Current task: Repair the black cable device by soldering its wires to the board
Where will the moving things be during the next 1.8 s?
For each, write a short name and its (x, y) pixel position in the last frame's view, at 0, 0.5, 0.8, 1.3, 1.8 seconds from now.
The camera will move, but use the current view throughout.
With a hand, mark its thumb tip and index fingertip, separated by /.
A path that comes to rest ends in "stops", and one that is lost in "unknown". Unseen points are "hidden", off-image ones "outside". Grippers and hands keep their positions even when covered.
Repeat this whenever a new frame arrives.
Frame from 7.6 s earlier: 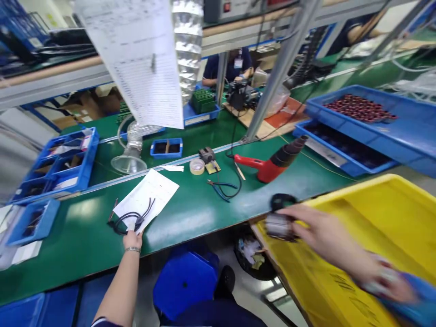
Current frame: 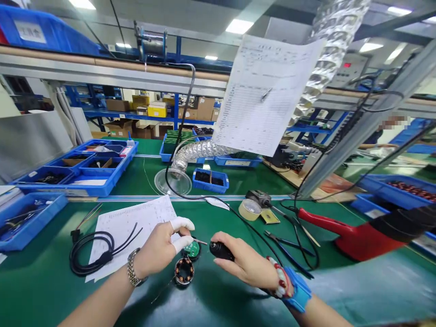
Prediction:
black electric screwdriver: (235, 257) (249, 269) (248, 270) (247, 272) (251, 274)
left hand: (191, 238)/(194, 234) (212, 247)/(217, 240) (211, 250)/(217, 244) (218, 256)/(223, 254) (225, 259)/(227, 258)
right hand: (217, 261)/(212, 248) (230, 273)/(225, 256) (230, 276)/(223, 259) (231, 280)/(224, 264) (234, 281)/(228, 265)

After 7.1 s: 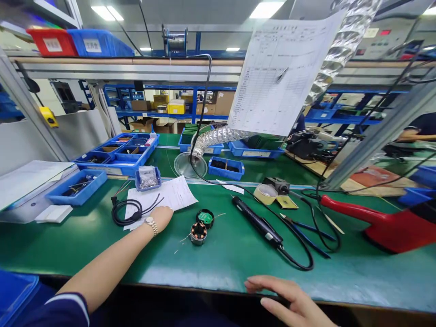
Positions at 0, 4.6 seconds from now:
left hand: (176, 217)/(173, 214) (87, 179)/(81, 178)
right hand: (266, 304)/(252, 286) (198, 271)/(187, 262)

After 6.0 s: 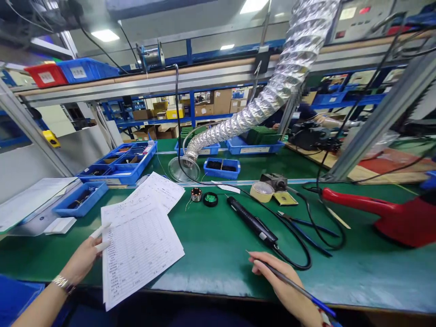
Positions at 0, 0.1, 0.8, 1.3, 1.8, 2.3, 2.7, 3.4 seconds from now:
white work form with large header boxes: hidden (131, 250) (224, 279) (229, 269) (223, 267) (220, 263) (212, 256) (212, 256)
blue ballpoint pen: (294, 286) (297, 290) (239, 266) (242, 255) (240, 250) (240, 250) (232, 245) (240, 253)
right hand: (254, 261)/(247, 256) (262, 264)/(252, 258) (230, 262)/(224, 249) (231, 253)/(225, 241) (230, 251)/(224, 237) (230, 250)/(224, 236) (212, 251)/(215, 254) (213, 253)/(224, 262)

